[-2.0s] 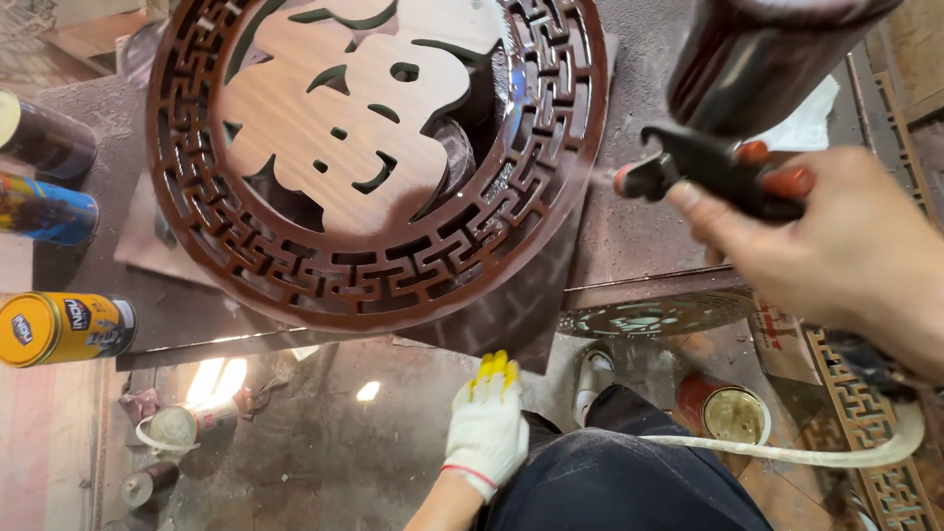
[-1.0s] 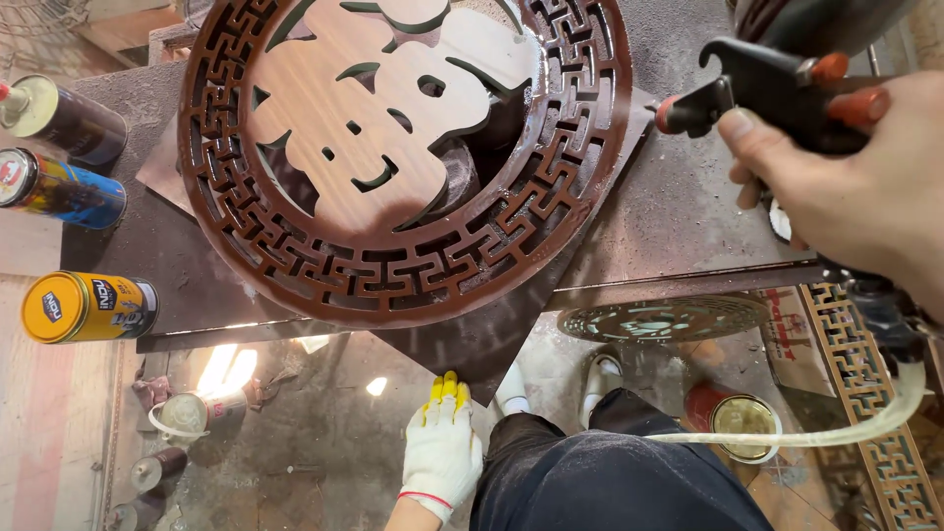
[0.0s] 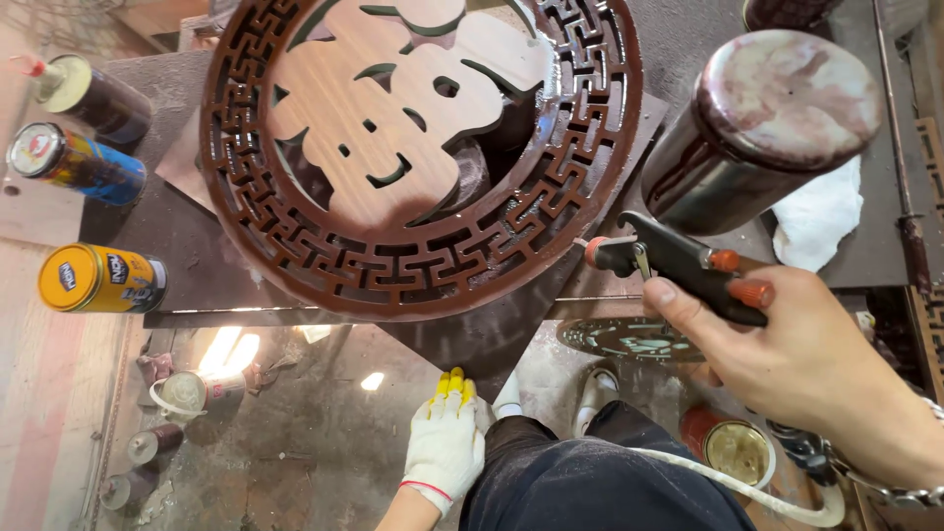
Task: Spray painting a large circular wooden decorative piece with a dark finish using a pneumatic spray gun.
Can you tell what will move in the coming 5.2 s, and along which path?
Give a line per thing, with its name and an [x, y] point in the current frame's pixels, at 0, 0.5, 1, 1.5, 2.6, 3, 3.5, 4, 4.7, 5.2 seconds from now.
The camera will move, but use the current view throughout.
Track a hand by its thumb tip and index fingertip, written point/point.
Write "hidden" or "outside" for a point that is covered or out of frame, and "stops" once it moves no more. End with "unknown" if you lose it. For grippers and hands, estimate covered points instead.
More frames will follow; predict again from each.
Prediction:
pneumatic spray gun with metal cup: [705, 248] [614, 231] [600, 183] [582, 164] [624, 156] [627, 75] [599, 50] [600, 49] [659, 94] [708, 72]
square turntable board: [450, 273] [447, 275] [443, 282] [437, 284] [431, 280] [431, 282] [427, 282] [428, 281] [435, 282] [445, 265]
left hand: [479, 427]/[467, 383] [477, 422]/[464, 382] [470, 421]/[452, 391] [452, 424]/[437, 391] [431, 423]/[425, 395] [427, 426]/[422, 394] [428, 425]/[421, 393] [429, 428]/[423, 395] [434, 428]/[430, 393] [501, 417]/[507, 378]
right hand: [660, 306]/[671, 341] [590, 297]/[608, 316] [579, 252]/[591, 273] [563, 234]/[585, 257] [596, 210]/[617, 247] [601, 126]/[623, 158] [578, 99]/[597, 120] [584, 102]/[587, 104] [631, 143]/[642, 172] [661, 111]/[655, 117]

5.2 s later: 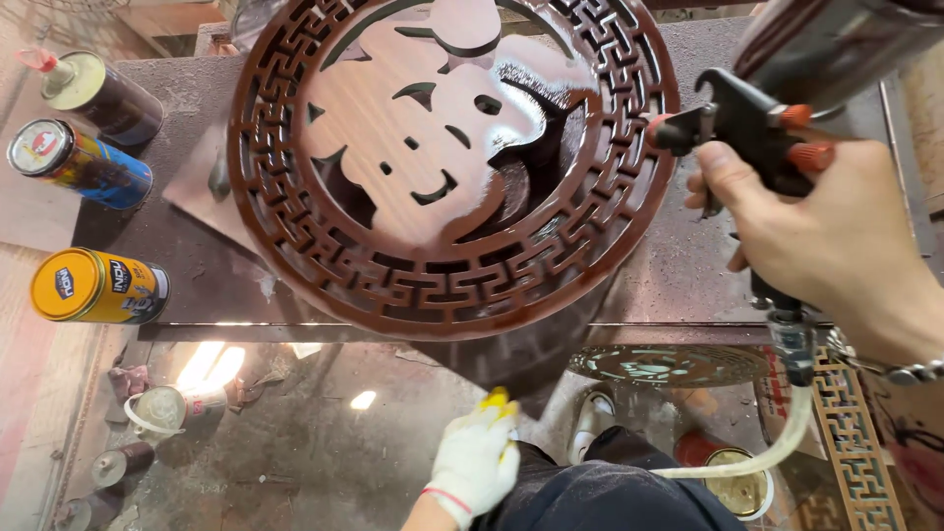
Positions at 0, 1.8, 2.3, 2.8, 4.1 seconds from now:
pneumatic spray gun with metal cup: [755, 125] [663, 42] [659, 85] [622, 93] [396, 19]
round carved wooden panel: [450, 130] hidden [437, 89] [424, 94] [456, 122]
square turntable board: [457, 288] hidden [412, 285] [402, 287] [416, 250]
right hand: [708, 158]/[698, 162] [631, 74]/[628, 102] [621, 116]/[623, 145] [593, 135]/[596, 179] [385, 59]/[406, 102]

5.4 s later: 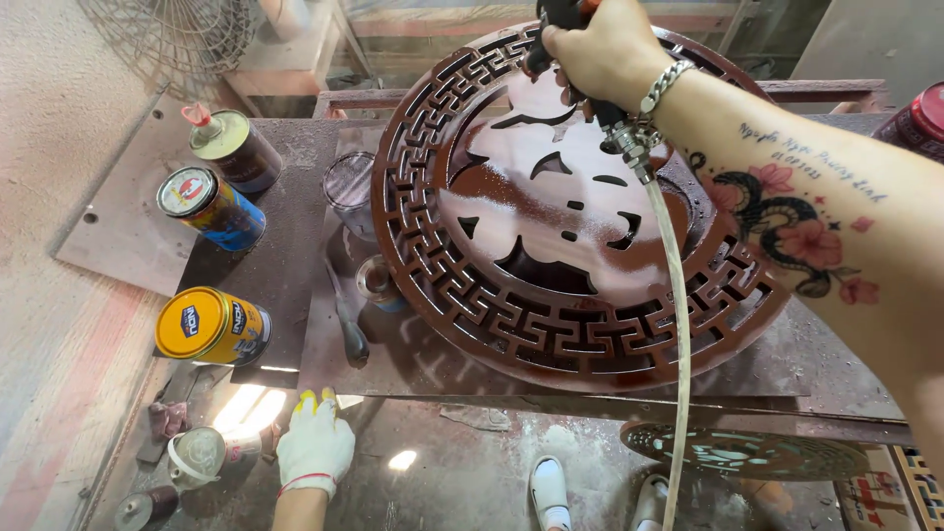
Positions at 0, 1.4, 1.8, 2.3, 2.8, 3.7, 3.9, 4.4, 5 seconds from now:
pneumatic spray gun with metal cup: [563, 27] [699, 11] [724, 49] [751, 92] [761, 90] [866, 181] [884, 200] [804, 250] [740, 283]
round carved wooden panel: [568, 199] [568, 199] [568, 199] [568, 199] [568, 199] [570, 205] [559, 206] [544, 215] [602, 221]
square turntable board: [494, 310] [491, 314] [486, 315] [492, 321] [488, 326] [536, 311] [542, 322] [563, 335] [552, 336]
left hand: [337, 424]/[327, 394] [347, 424]/[336, 397] [348, 425]/[337, 399] [349, 427]/[338, 400] [346, 432]/[335, 404] [551, 490]/[554, 486] [689, 494]/[688, 525] [634, 504]/[644, 515] [615, 528]/[626, 512]
right hand: [554, 37]/[559, 48] [689, 18]/[689, 32] [707, 72]/[713, 83] [734, 118]/[746, 129] [742, 120]/[749, 133] [833, 218]/[852, 233] [852, 236]/[865, 249] [789, 298]/[786, 308] [720, 322]/[727, 348]

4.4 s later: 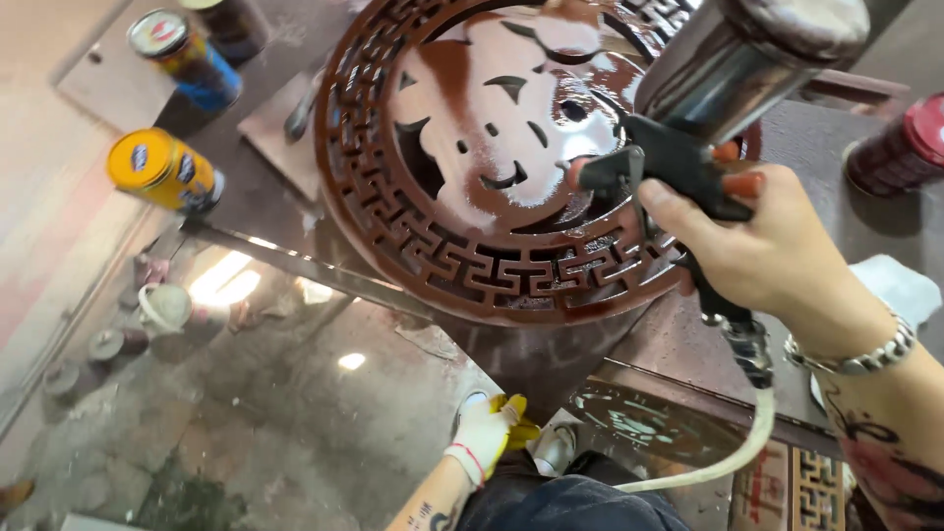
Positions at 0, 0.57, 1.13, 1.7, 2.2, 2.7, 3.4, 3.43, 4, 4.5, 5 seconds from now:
pneumatic spray gun with metal cup: [686, 155] [630, 187] [591, 176] [596, 199] [650, 253] [665, 264] [644, 195] [639, 186] [633, 135] [626, 96] [661, 70]
round carved wooden panel: [524, 118] [562, 127] [551, 115] [548, 123] [555, 120] stops
square turntable board: [509, 243] [492, 236] [478, 249] [475, 260] [462, 252] [447, 252] [448, 245] [447, 244] [451, 255] stops
left hand: [519, 400]/[526, 412] [484, 403]/[501, 396] [302, 310]/[290, 280] [300, 326]/[291, 297] [312, 343]/[304, 313] [318, 345]/[311, 315] [322, 351]/[314, 321] [322, 352]/[314, 322] [324, 360]/[316, 330] stops
right hand: [654, 200]/[655, 215] [598, 221]/[600, 250] [557, 205]/[556, 225] [550, 234]/[561, 268] [609, 275]/[608, 303] [622, 292]/[627, 317] [602, 226]/[601, 253] [600, 217]/[599, 245] [598, 159]/[597, 188] [600, 123]/[598, 144] [637, 93]/[642, 115]

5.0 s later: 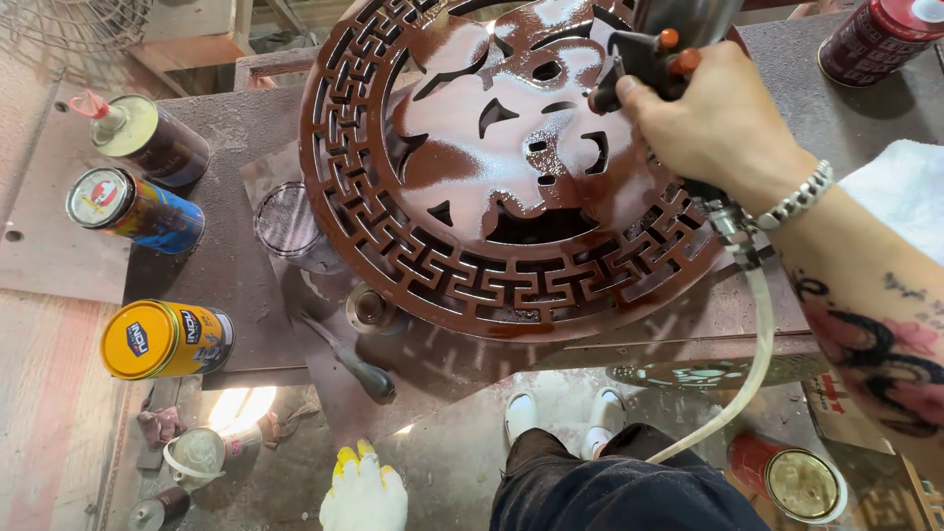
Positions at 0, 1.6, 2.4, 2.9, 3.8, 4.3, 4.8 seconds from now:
pneumatic spray gun with metal cup: [649, 59] [561, 63] [579, 60] [598, 27] [891, 243] [912, 232] [679, 175]
round carved wooden panel: [528, 140] [528, 140] [528, 140] [528, 140] [528, 140] [528, 140] [528, 114]
square turntable board: [460, 302] hidden [464, 304] [457, 302] [445, 298] [447, 308] [482, 304]
right hand: [633, 91]/[642, 110] [551, 97]/[564, 116] [566, 95]/[579, 112] [581, 70]/[584, 79] [848, 282]/[828, 288] [865, 276]/[827, 281] [660, 230]/[666, 252]

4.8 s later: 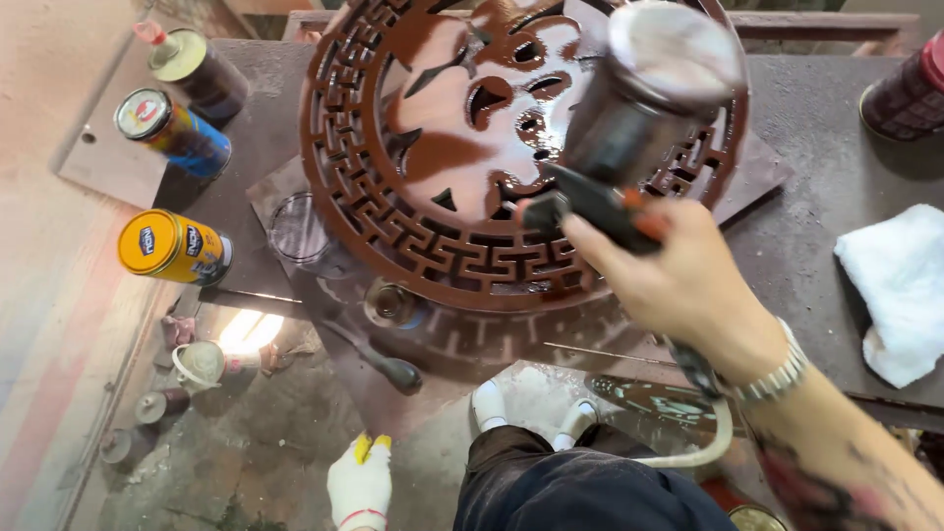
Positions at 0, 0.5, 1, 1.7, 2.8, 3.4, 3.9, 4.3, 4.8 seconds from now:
pneumatic spray gun with metal cup: [608, 192] [528, 173] [536, 182] [612, 178] [579, 208] [591, 190] [581, 200] [554, 210] [549, 208]
round carved wooden panel: [519, 115] [520, 137] [520, 137] [509, 120] [470, 113] [458, 125] [469, 127] [475, 126] [485, 134]
square turntable board: [472, 288] [486, 285] [486, 290] [497, 294] [503, 304] [518, 305] [526, 302] [548, 301] [588, 289]
left hand: [383, 450]/[371, 441] [397, 455]/[387, 446] [396, 455]/[387, 444] [456, 479]/[461, 475] [394, 424]/[390, 407] [454, 450]/[455, 450] [451, 446]/[455, 440] [473, 449]/[475, 457] [483, 443]/[491, 449]
right hand: [579, 238]/[587, 260] [512, 213]/[524, 235] [522, 224]/[534, 246] [580, 218]/[581, 222] [553, 243]/[563, 274] [562, 221]/[571, 246] [555, 234]/[568, 270] [531, 244]/[546, 257] [524, 243]/[538, 258]

